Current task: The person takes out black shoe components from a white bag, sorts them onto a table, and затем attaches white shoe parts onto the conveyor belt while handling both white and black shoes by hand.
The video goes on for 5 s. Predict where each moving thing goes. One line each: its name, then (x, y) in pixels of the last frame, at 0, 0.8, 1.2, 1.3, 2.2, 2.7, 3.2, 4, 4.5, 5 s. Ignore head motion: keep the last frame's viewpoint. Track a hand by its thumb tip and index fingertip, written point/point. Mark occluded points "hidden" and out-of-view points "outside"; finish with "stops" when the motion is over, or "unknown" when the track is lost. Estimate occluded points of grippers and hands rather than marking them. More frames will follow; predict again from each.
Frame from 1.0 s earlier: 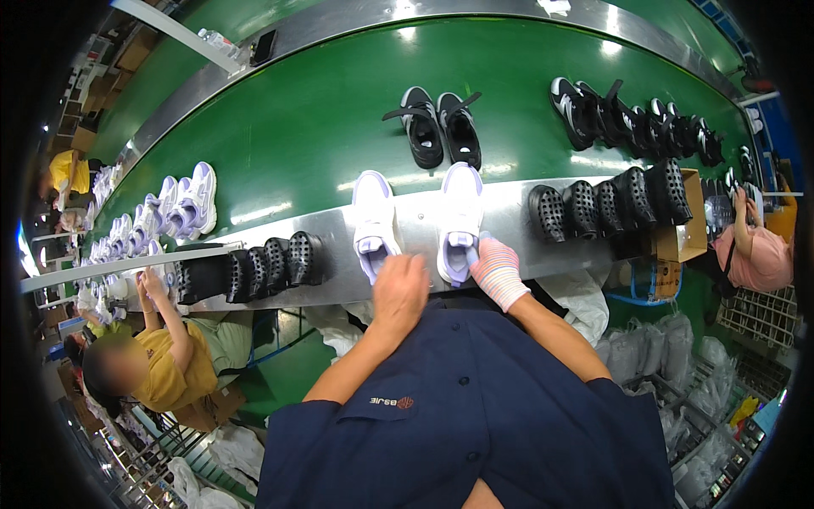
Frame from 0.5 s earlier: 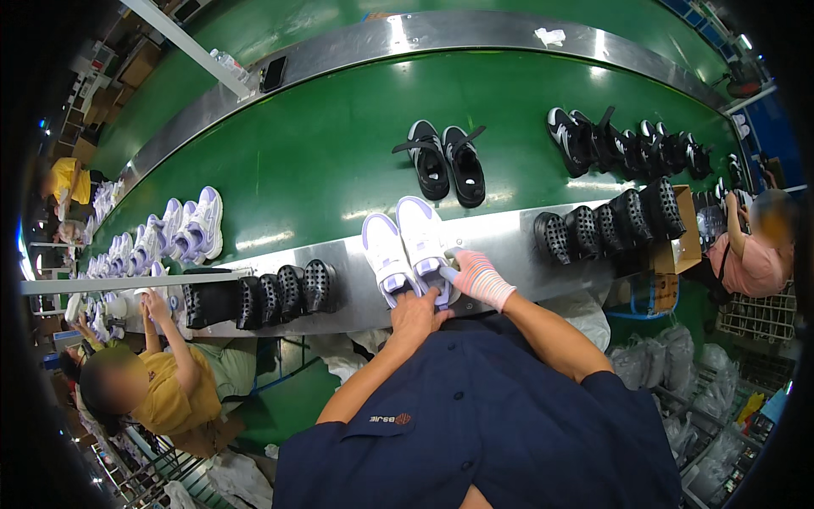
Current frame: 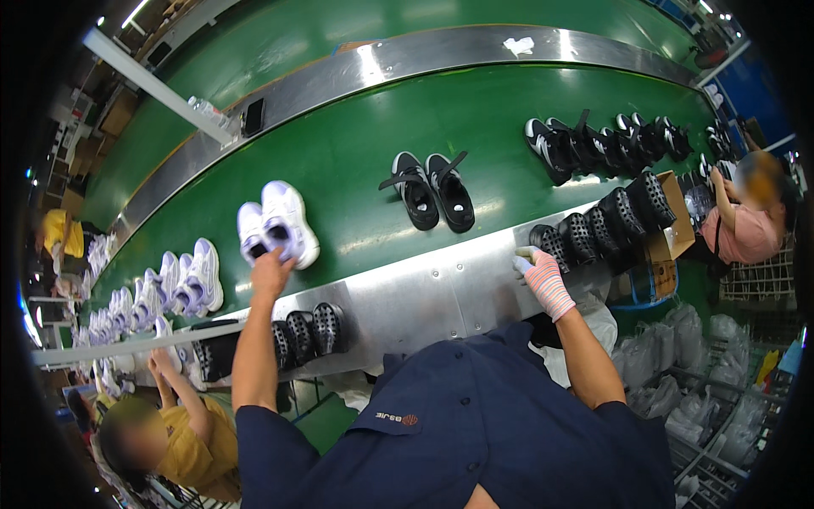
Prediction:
white and lavender sneaker: (256, 234) (239, 264) stops
white and lavender sneaker: (289, 224) (263, 240) stops
black sneaker with strap: (413, 190) (412, 189) (423, 243) (424, 250) (424, 273) stops
black sneaker with strap: (449, 192) (448, 189) (457, 232) (459, 239) (469, 257) (461, 259) (461, 257) (472, 254) stops
black perforated shoe insert: hidden hidden hidden hidden (581, 240) (532, 287) (490, 293) (487, 273) hidden hidden
left hand: (296, 264)/(284, 255) (426, 212)/(429, 199) (424, 247)/(428, 234) (426, 255)/(430, 241) (490, 295)/(488, 294) (537, 267)/(528, 244) (458, 268)/(452, 246) (479, 277)/(456, 232) (475, 274)/(454, 236) (447, 306)/(424, 301)
right hand: (514, 261)/(514, 253) (452, 211)/(463, 199) (457, 245)/(474, 234) (460, 254)/(476, 243) (585, 261)/(601, 252) (540, 304)/(548, 298) (495, 302)/(515, 301) (490, 272)/(497, 259) stops

